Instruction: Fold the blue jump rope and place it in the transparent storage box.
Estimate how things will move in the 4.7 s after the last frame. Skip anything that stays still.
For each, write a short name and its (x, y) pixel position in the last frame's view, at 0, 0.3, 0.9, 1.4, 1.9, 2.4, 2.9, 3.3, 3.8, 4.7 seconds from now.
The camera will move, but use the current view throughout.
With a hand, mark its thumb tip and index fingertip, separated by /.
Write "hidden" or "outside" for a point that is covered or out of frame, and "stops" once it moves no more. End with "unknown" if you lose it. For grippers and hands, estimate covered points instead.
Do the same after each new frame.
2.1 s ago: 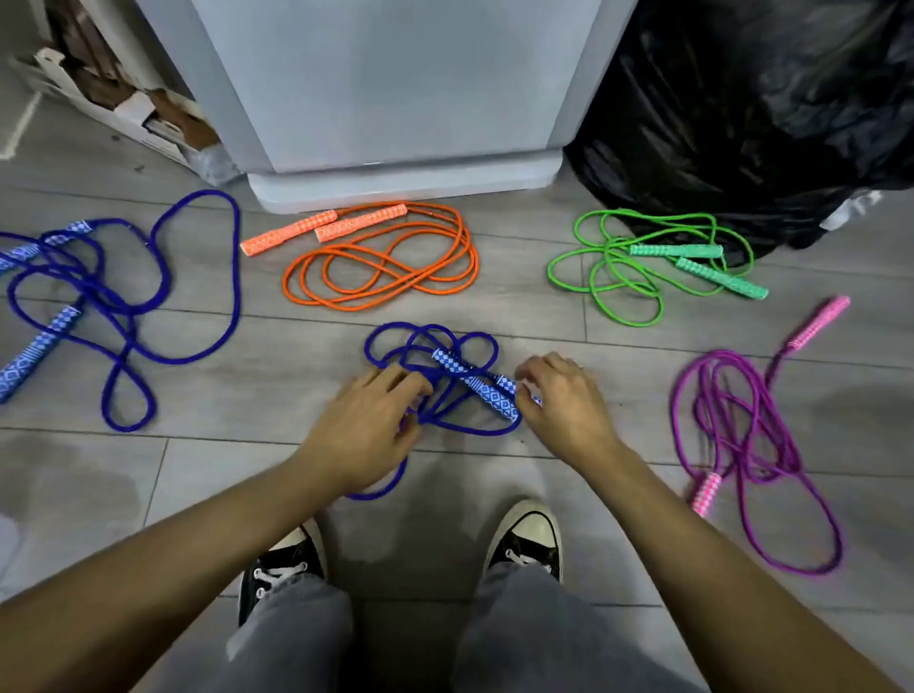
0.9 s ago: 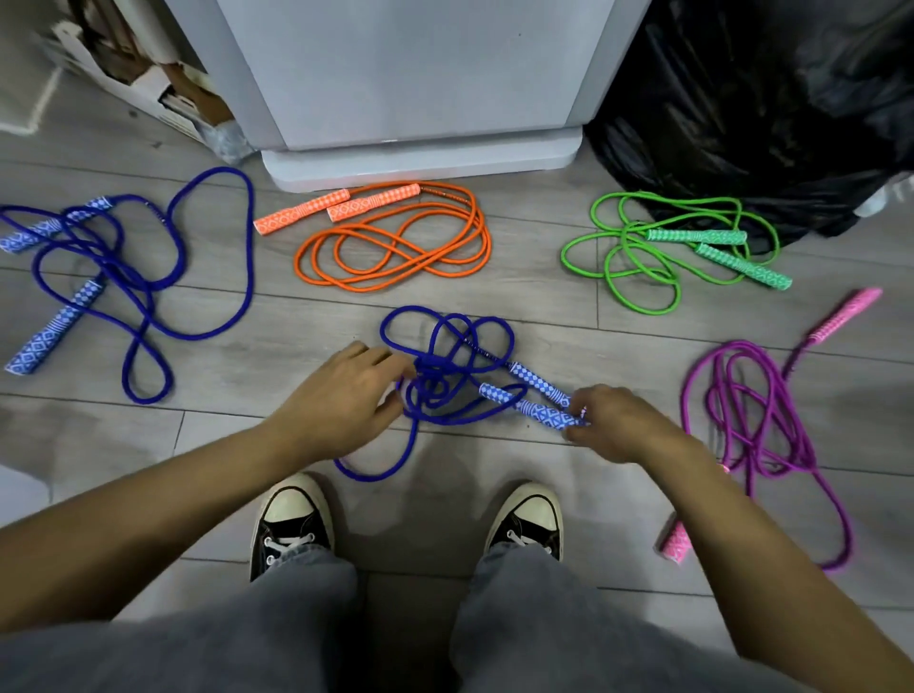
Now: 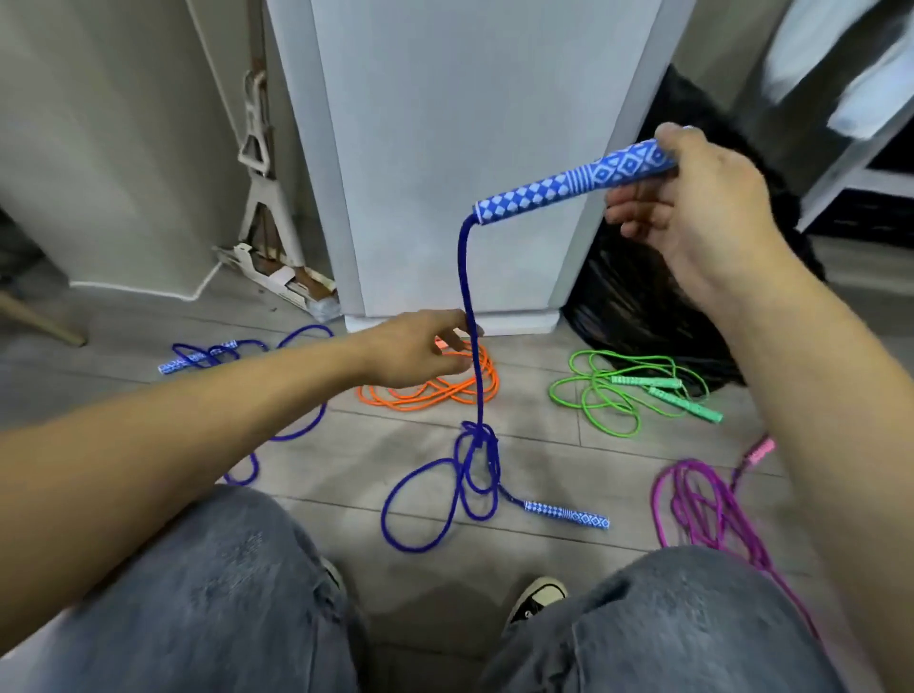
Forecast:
blue jump rope with patterned handles: (478, 429) (454, 415) (425, 419) (482, 350) (471, 340) (415, 341) (443, 301) (470, 332) (470, 349) (482, 338)
left hand: (469, 354)/(477, 336) (448, 285)/(455, 294) (363, 156)/(376, 160) (288, 171)/(292, 170) (517, 297)/(514, 275) (437, 226)/(438, 249) (336, 218)/(338, 245) (374, 347)/(373, 341) (461, 296)/(473, 276) (388, 230)/(338, 266)
right hand: (662, 134)/(633, 158) (689, 149)/(656, 151) (423, 366)/(409, 367) (514, 227)/(502, 263) (486, 162)/(473, 209) (423, 347)/(444, 348) (535, 249)/(527, 246) (522, 230)/(510, 249) (494, 227)/(477, 244) (530, 298)/(554, 316)

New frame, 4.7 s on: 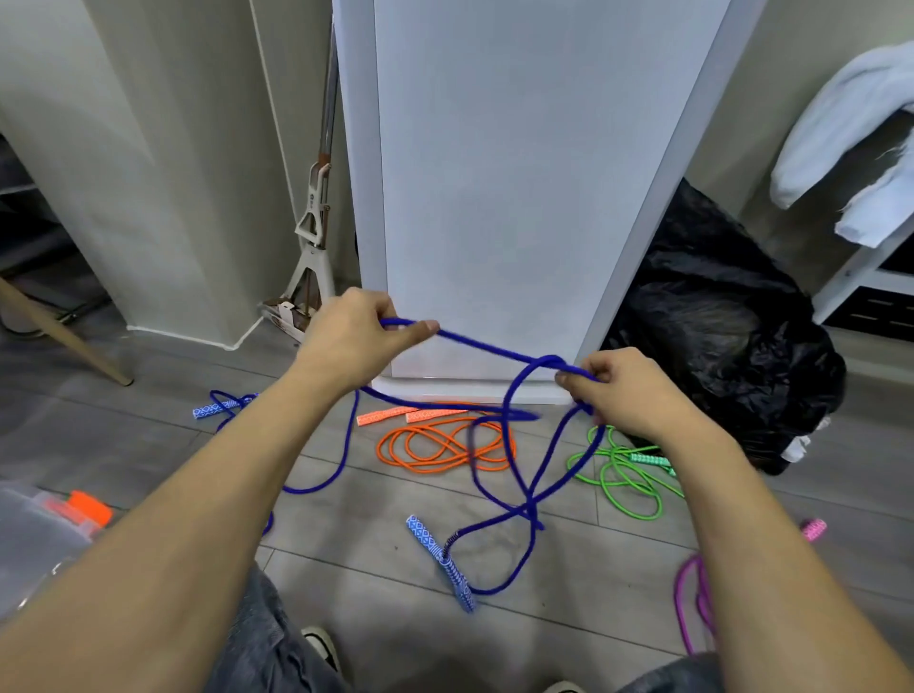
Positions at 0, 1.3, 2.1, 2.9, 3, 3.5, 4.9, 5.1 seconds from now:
blue jump rope with patterned handles: (508, 414) (509, 499) (517, 557) (524, 494) (513, 516) (494, 509) (464, 514) (485, 515)
left hand: (433, 315)/(385, 342) (363, 258)/(350, 271) (533, 491)/(531, 463) (519, 379)/(528, 397) (492, 352)/(509, 369) (451, 350)/(464, 343) (484, 357)/(495, 389) (482, 350)/(496, 383)
right hand: (555, 380)/(576, 398) (665, 404)/(686, 416) (614, 249)/(605, 261) (547, 378)/(522, 381) (530, 425)/(508, 421) (490, 396)/(483, 420) (576, 337)/(572, 370) (562, 330)/(550, 356)

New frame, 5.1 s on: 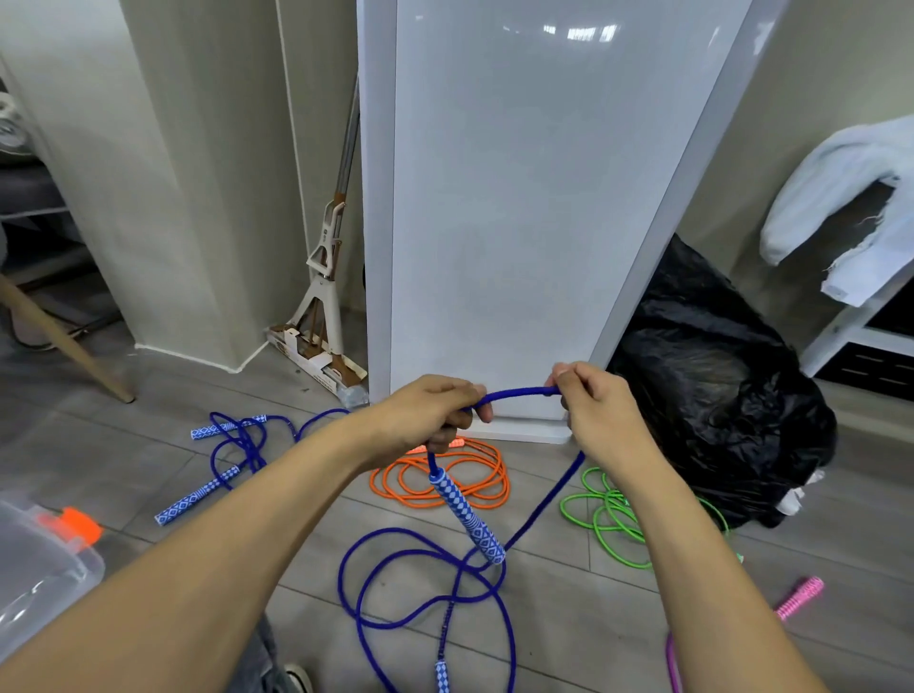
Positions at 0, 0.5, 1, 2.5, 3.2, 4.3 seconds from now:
blue jump rope with patterned handles: (471, 550) (456, 546) (426, 494) (454, 471) (413, 495) (449, 431)
left hand: (476, 388)/(488, 420) (378, 351)/(392, 370) (441, 369)/(463, 375) (462, 388)/(475, 403) (468, 431)/(476, 461) (453, 390)/(470, 401)
right hand: (553, 372)/(541, 396) (601, 382)/(583, 410) (473, 388)/(459, 394) (478, 406)/(477, 421) (482, 415)/(495, 419) (484, 395)/(480, 412)

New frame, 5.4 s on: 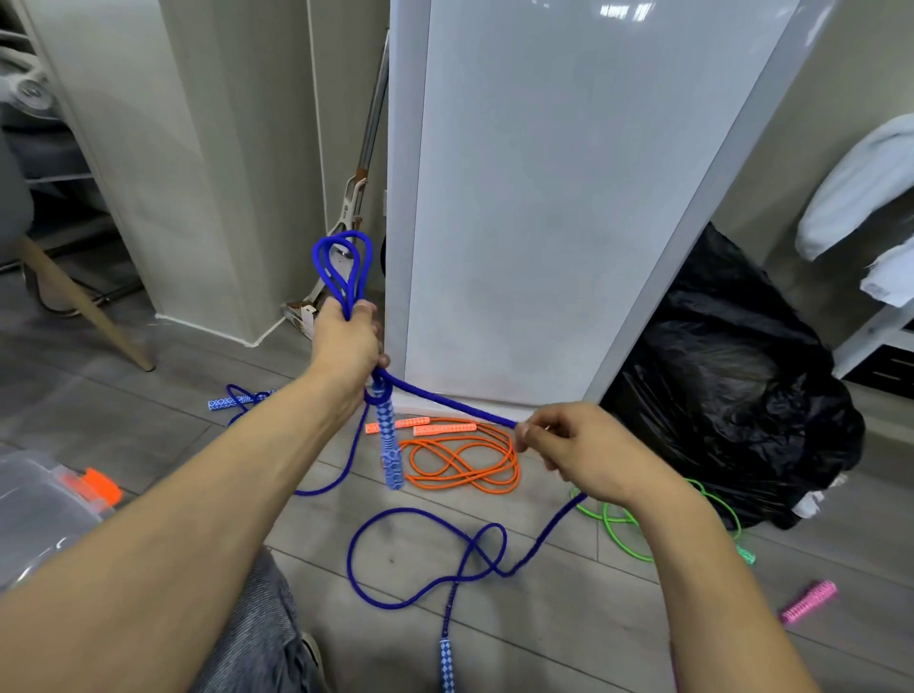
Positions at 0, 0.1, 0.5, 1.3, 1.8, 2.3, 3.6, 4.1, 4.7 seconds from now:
blue jump rope with patterned handles: (374, 383) (376, 389) (476, 407) (399, 379) (456, 396) (466, 390) (482, 387) (440, 383) (455, 389)
left hand: (364, 306)/(374, 310) (373, 308)/(383, 315) (489, 369)/(490, 384) (408, 331)/(421, 338) (468, 367)/(483, 376) (481, 364)/(493, 383) (487, 385)/(495, 396) (461, 360)/(463, 374) (463, 353)/(475, 361)
right hand: (524, 423)/(518, 446) (541, 406)/(536, 423) (500, 388)/(501, 403) (557, 407)/(553, 434) (517, 372)/(507, 401) (484, 384)/(478, 410) (497, 391)/(505, 407) (530, 393)/(525, 421) (526, 366)/(517, 395)

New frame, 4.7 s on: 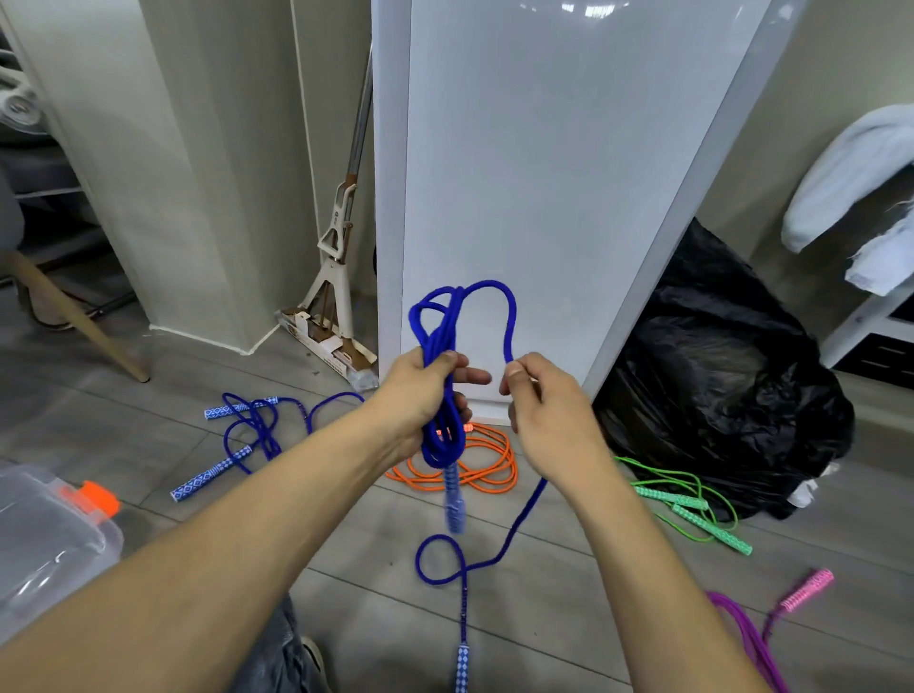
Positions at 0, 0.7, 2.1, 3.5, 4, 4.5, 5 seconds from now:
blue jump rope with patterned handles: (444, 389) (430, 372) (471, 381) (460, 396) (404, 367) (389, 343) (465, 386)
left hand: (452, 354)/(464, 361) (430, 335)/(440, 342) (480, 391)/(485, 390) (480, 374)/(484, 383) (405, 327)/(409, 333) (406, 323)/(408, 330) (479, 381)/(485, 378)
right hand: (512, 364)/(504, 392) (470, 394)/(471, 427) (488, 388)/(479, 391) (481, 387)/(475, 415) (461, 415)/(462, 453) (508, 411)/(514, 434) (487, 389)/(487, 407)

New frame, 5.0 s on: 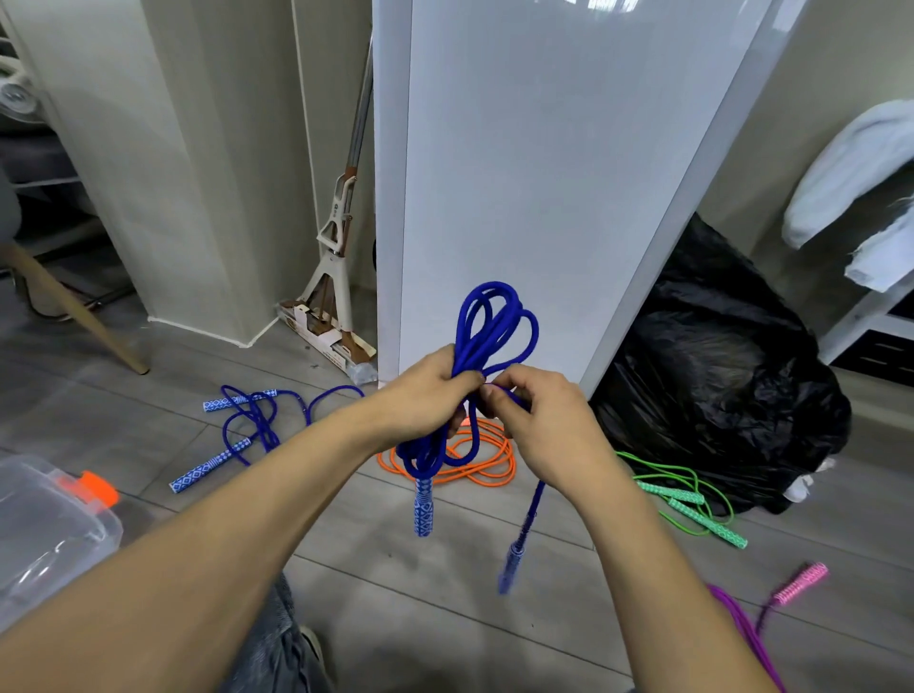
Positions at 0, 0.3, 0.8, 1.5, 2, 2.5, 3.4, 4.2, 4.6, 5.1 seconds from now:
blue jump rope with patterned handles: (464, 379) (471, 392) (483, 428) (474, 367) (484, 423) (484, 345) (452, 369) (471, 349) (461, 341) (476, 342)
left hand: (478, 374)/(484, 371) (474, 404)/(480, 396) (469, 431)/(472, 433) (464, 362)/(470, 357) (478, 418)/(487, 407) (483, 352)/(477, 347) (457, 375)/(459, 368) (481, 359)/(489, 349) (463, 345)/(476, 331) (477, 347)/(500, 338)
right hand: (486, 381)/(486, 399) (491, 389)/(484, 405) (493, 399)/(507, 398) (505, 394)/(484, 403) (512, 393)/(518, 402) (516, 384)/(494, 405) (544, 363)/(524, 357) (570, 327)/(570, 342) (549, 335)/(555, 349) (575, 343)/(577, 358)

